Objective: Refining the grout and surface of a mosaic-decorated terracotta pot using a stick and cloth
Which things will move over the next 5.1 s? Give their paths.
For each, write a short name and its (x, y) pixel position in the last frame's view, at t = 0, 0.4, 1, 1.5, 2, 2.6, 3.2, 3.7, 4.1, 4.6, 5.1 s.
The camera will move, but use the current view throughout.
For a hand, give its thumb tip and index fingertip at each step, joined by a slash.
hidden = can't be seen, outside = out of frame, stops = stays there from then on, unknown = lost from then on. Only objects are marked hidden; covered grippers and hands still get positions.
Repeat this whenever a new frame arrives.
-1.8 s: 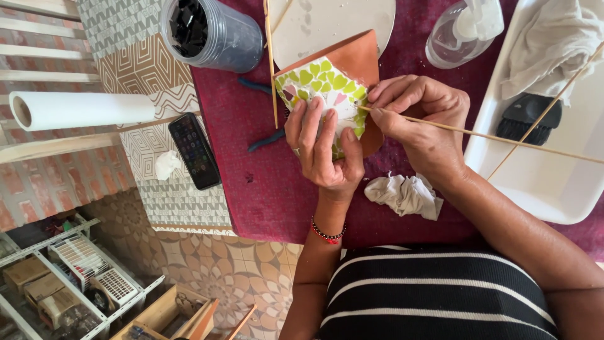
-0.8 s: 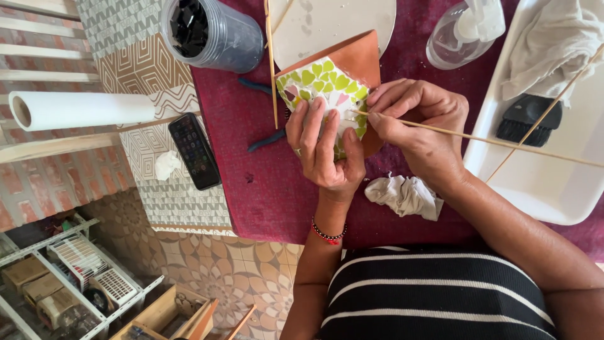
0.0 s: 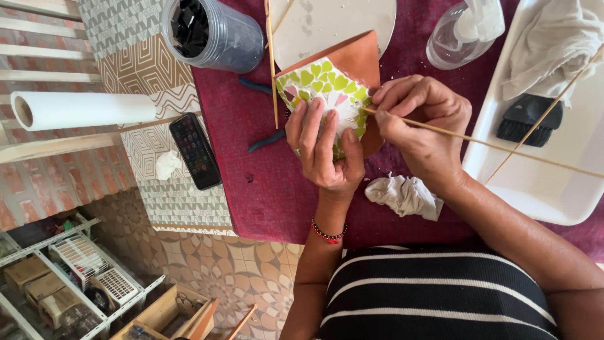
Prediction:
long thin wooden skewer: (484, 144) (480, 155) (486, 157) (501, 126) (505, 131) (500, 131) (496, 130) (497, 112) (496, 113) (501, 118) (490, 153)
left hand: (353, 130)/(338, 112) (353, 130)/(338, 112) (353, 130)/(338, 112) (354, 131)/(339, 111) (356, 131)/(340, 111) (353, 131)/(336, 111) (352, 132)/(335, 112) (352, 132)/(367, 110) (352, 129)/(371, 108) (354, 127)/(370, 108) (357, 131)/(294, 141)
right hand: (371, 109)/(389, 116) (364, 114)/(383, 120) (374, 113)/(394, 120) (384, 96)/(402, 99) (385, 98)/(401, 102) (378, 101)/(396, 105) (379, 93)/(394, 94) (376, 90)/(389, 89) (377, 90)/(388, 87) (386, 95)/(396, 98) (374, 115)/(395, 119)

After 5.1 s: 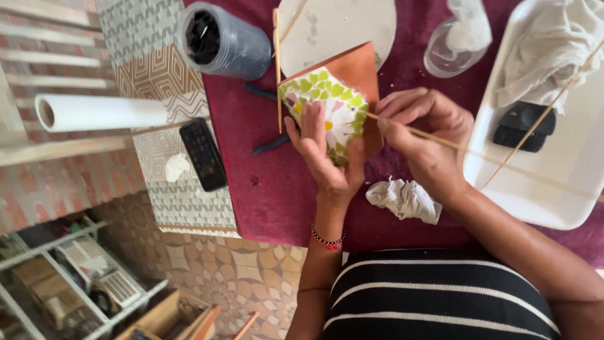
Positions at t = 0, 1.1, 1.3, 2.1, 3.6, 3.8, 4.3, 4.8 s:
mosaic-decorated terracotta pot: (334, 102) (319, 113) (318, 113) (315, 116) (324, 116) (336, 111) stops
long thin wooden skewer: (482, 156) (447, 181) (432, 186) (423, 177) (406, 194) (423, 195) (423, 180) (427, 180)
left hand: (358, 135)/(298, 142) (350, 149)/(321, 124) (349, 147)/(320, 123) (346, 151)/(318, 124) (360, 142)/(313, 142) (375, 137)/(350, 117) (373, 140)/(343, 118) (371, 140)/(340, 119)
right hand: (373, 120)/(393, 124) (361, 120)/(376, 131) (349, 130)/(365, 136) (344, 123)/(359, 127) (339, 125)/(355, 147) (354, 118)/(375, 128) (354, 112)/(370, 121) (346, 117)/(364, 124)

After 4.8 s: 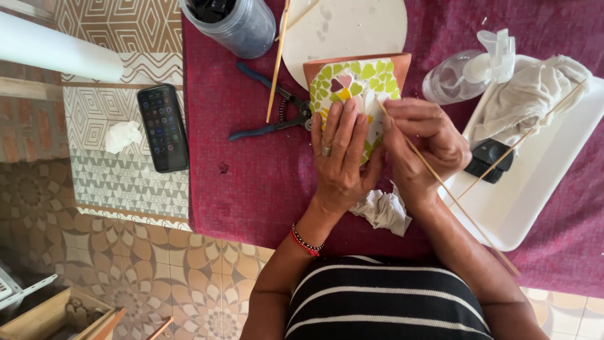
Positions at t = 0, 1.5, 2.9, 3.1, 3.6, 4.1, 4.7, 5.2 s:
long thin wooden skewer: (447, 189) (456, 172) (457, 169) (463, 177) (434, 206) (434, 193) (441, 197) (449, 202)
left hand: (387, 143)/(366, 114) (389, 142)/(370, 115) (387, 142)/(375, 116) (387, 142)/(375, 118) (391, 153)/(345, 130) (387, 143)/(355, 125) stops
right hand: (376, 114)/(392, 125) (376, 100)/(392, 106) (378, 91)/(387, 109) (385, 97)/(400, 119) (372, 120)/(382, 142) (366, 114)/(381, 127) stops

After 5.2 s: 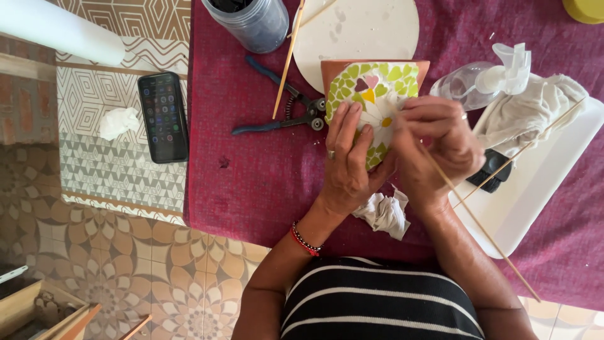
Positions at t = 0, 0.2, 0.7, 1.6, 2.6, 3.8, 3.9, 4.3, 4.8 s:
mosaic-decorated terracotta pot: (373, 110) (372, 110) (373, 107) (372, 109) (374, 111) (385, 111) stops
long thin wooden skewer: (463, 206) (466, 208) (494, 170) (478, 191) (462, 217) (458, 208) (457, 202) (460, 205) (476, 204)
left hand: (401, 144)/(372, 123) (400, 147)/(371, 124) (399, 148)/(368, 122) (398, 147)/(365, 123) (399, 147)/(370, 125) (406, 151)/(394, 129) (411, 153)/(398, 131) (407, 151)/(392, 131) (407, 149)/(393, 130)
right hand: (387, 111)/(399, 125) (382, 116)/(397, 130) (440, 97)/(445, 110) (403, 122)/(418, 130) (388, 135)/(402, 147) (395, 131)/(408, 142) (395, 126)/(407, 138) (393, 133)/(406, 142) (395, 130)/(411, 137)

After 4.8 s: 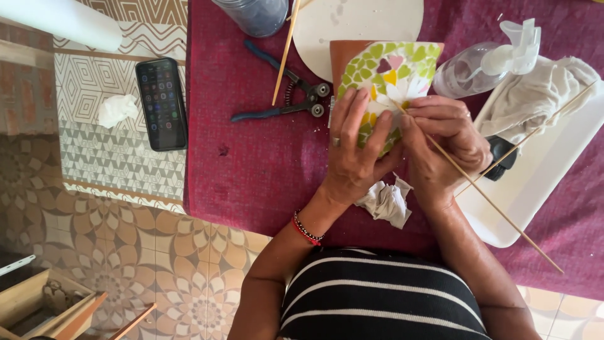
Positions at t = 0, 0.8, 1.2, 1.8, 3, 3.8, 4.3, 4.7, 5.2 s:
mosaic-decorated terracotta pot: (385, 93) (395, 93) (395, 94) (398, 93) (400, 92) (402, 92) (398, 92) stops
long thin wooden skewer: (478, 188) (483, 185) (478, 192) (459, 193) (468, 185) (488, 185) (475, 197) (456, 199) (489, 191)
left hand: (408, 134)/(393, 112) (413, 143)/(354, 134) (413, 143)/(357, 135) (420, 147)/(380, 132) (421, 141)/(391, 128) (425, 143)/(389, 132) (415, 142)/(370, 135) (407, 130)/(374, 134) (418, 144)/(377, 134)
right hand: (395, 113)/(412, 119) (418, 104)/(427, 123) (418, 110)/(429, 134) (410, 102)/(416, 131) (409, 96)/(420, 110) (426, 93)/(438, 120) (405, 107)/(419, 134) (394, 101)/(402, 129) (420, 99)/(430, 121)

